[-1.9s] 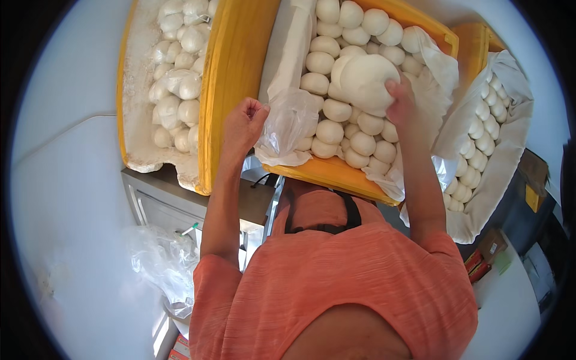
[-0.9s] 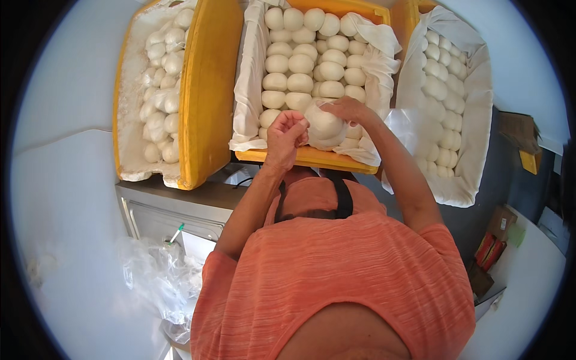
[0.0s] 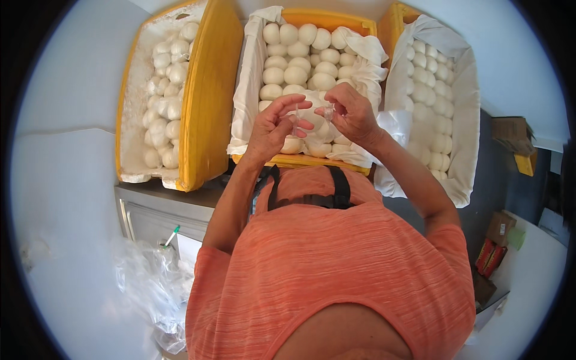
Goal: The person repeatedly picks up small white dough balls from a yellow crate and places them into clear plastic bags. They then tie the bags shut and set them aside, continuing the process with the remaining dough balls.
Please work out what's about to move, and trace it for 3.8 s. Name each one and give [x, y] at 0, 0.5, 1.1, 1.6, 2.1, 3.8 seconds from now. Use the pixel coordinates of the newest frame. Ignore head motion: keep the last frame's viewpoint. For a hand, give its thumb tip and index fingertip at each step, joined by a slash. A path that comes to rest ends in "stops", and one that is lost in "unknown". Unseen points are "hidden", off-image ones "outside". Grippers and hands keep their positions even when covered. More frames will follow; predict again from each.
clump of white dough balls: [317, 126] [320, 132] [285, 133] [145, 94] hidden hidden
clear plastic bag: [315, 121] [318, 127] [286, 130] [143, 93] hidden hidden
stack of clear plastic bags: [393, 129] [393, 129] [393, 129] [393, 129] [393, 129] [397, 143]
left hand: [296, 117]/[300, 96] [298, 111]/[300, 91] [284, 131]/[284, 100] [121, 68]/[112, 65] [324, 89]/[329, 73] [331, 108]/[330, 111]
right hand: [320, 112]/[329, 101] [332, 111]/[332, 94] [289, 124]/[283, 109] [351, 110]/[356, 103] [403, 148]/[406, 150] [419, 154]/[428, 151]

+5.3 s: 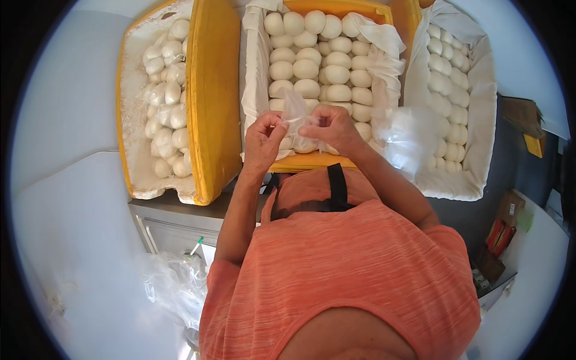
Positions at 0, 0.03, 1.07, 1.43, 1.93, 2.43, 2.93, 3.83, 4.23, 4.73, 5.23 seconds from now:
clump of white dough balls: [323, 24] [323, 24] [330, 25] [332, 32] [319, 85] [304, 125] [322, 121] [314, 130] [311, 154] [207, 135] hidden
clear plastic bag: [298, 121] [298, 114] [278, 124] [281, 127] [279, 120] [301, 125] [320, 123] [310, 132] [308, 156] [198, 140] hidden
left hand: [285, 125]/[284, 128] [283, 122]/[281, 126] [272, 138]/[267, 134] [262, 138]/[259, 135] [259, 102]/[258, 106] [276, 114]/[279, 119] [296, 123]/[297, 96] [279, 124]/[289, 99] [305, 155]/[301, 114] [149, 108]/[145, 101] [268, 80]/[260, 57]
right hand: [307, 125]/[314, 124] [313, 119]/[319, 118] [311, 27]/[334, 15] [321, 29]/[336, 20] [343, 76]/[315, 59] [314, 132]/[321, 122] [342, 120]/[340, 111] [350, 129]/[332, 112] [315, 148]/[303, 120] [329, 238]/[278, 195] [430, 135]/[430, 136]

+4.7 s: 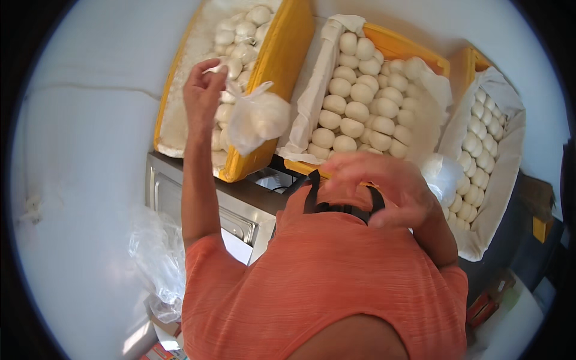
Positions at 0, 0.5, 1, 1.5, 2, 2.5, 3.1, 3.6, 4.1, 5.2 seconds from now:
clump of white dough balls: [356, 46] [356, 46] [356, 46] [356, 46] [356, 46] [356, 46] [356, 46] [360, 49] [388, 93] [358, 149]
clear plastic bag: hidden hidden [441, 176] [390, 143] [364, 131] [359, 126] [326, 126] [310, 131] [325, 112] [367, 148]
left hand: [224, 69]/[220, 62] [334, 89]/[333, 67] [427, 181]/[424, 168] [382, 122]/[380, 120] [349, 132]/[341, 118] [319, 131]/[314, 122] [300, 127]/[300, 120] [293, 142]/[290, 139] [302, 100]/[301, 101] [382, 168]/[382, 168]
right hand: [370, 227]/[340, 176] [453, 184]/[452, 185] [434, 181]/[431, 171] [424, 162]/[426, 158] [374, 149]/[374, 149] [397, 118]/[401, 124] [354, 85]/[361, 79] [351, 49]/[367, 43] [408, 94]/[394, 87] [364, 137]/[358, 138]

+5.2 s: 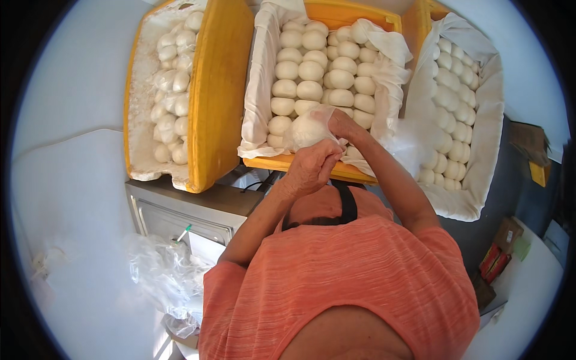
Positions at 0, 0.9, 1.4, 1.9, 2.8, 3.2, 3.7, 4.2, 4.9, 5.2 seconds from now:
clump of white dough balls: [311, 130] [342, 125] [345, 153] [333, 144] [291, 152] [239, 129] [183, 107] hidden hidden hidden
clear plastic bag: [312, 129] [340, 120] [343, 145] [333, 141] [295, 147] [303, 140] [178, 106] hidden hidden hidden
stack of clear plastic bags: [407, 147] [407, 147] [407, 147] [407, 147] [407, 147] [407, 147] [407, 147] [407, 147] [423, 156] [429, 152]
left hand: [334, 146]/[334, 146] [319, 124]/[318, 88] [316, 133]/[315, 109] [328, 154]/[323, 157] [290, 137]/[299, 120] [297, 139]/[297, 130] [138, 80]/[137, 80] [305, 85]/[307, 65] [385, 136]/[381, 137] [384, 135]/[381, 136]
right hand: [315, 116]/[312, 118] [342, 103]/[349, 91] [361, 129]/[361, 114] [347, 105]/[345, 99] [313, 138]/[306, 116] [303, 137]/[302, 120] [317, 261]/[270, 236] [426, 149]/[423, 151] [388, 155]/[394, 149] [389, 157]/[390, 155]

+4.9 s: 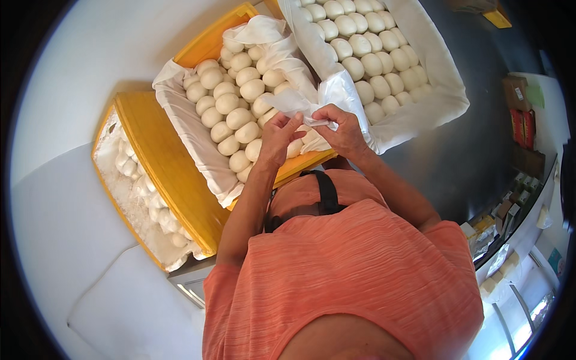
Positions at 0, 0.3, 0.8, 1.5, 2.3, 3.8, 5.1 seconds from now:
clear plastic bag: [295, 106] [304, 107] [304, 103] [320, 107] [273, 125] [224, 142] [241, 151]
stack of clear plastic bags: [342, 101] [341, 94] [341, 94] [341, 94] [350, 101] [325, 108] [325, 108]
left hand: [297, 114]/[301, 115] [296, 113]/[295, 116] [306, 111]/[304, 115] [328, 117]/[323, 105] [254, 132]/[253, 130] [219, 146]/[199, 137] [233, 180]/[225, 178]
right hand: [313, 126]/[315, 117] [316, 127]/[319, 123] [319, 122]/[332, 120] [320, 119]/[330, 120] [318, 119]/[314, 106] [214, 129]/[222, 127] [250, 39]/[230, 40]

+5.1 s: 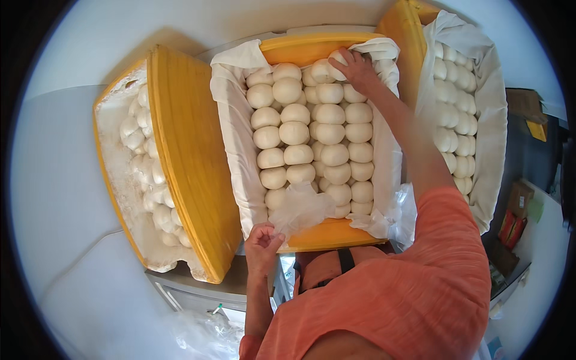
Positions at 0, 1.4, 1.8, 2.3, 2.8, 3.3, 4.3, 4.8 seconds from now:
clear plastic bag: [301, 209] [319, 194] [312, 198] [306, 206] [310, 212] [301, 216] [161, 236] hidden
clump of white dough balls: [337, 67] [318, 205] [312, 213] [302, 231] [306, 228] [300, 226] [162, 236] hidden
left hand: [283, 237]/[274, 232] [280, 214]/[278, 213] [268, 222]/[267, 208] [290, 249]/[282, 217] [301, 239]/[298, 208] [276, 245]/[270, 205] [153, 240]/[146, 233] [278, 233]/[271, 211]
right hand: [351, 71]/[331, 59] [348, 212]/[355, 204] [355, 216]/[356, 217] [301, 255]/[305, 217] [302, 246]/[303, 216] [315, 241]/[299, 219] outside outside

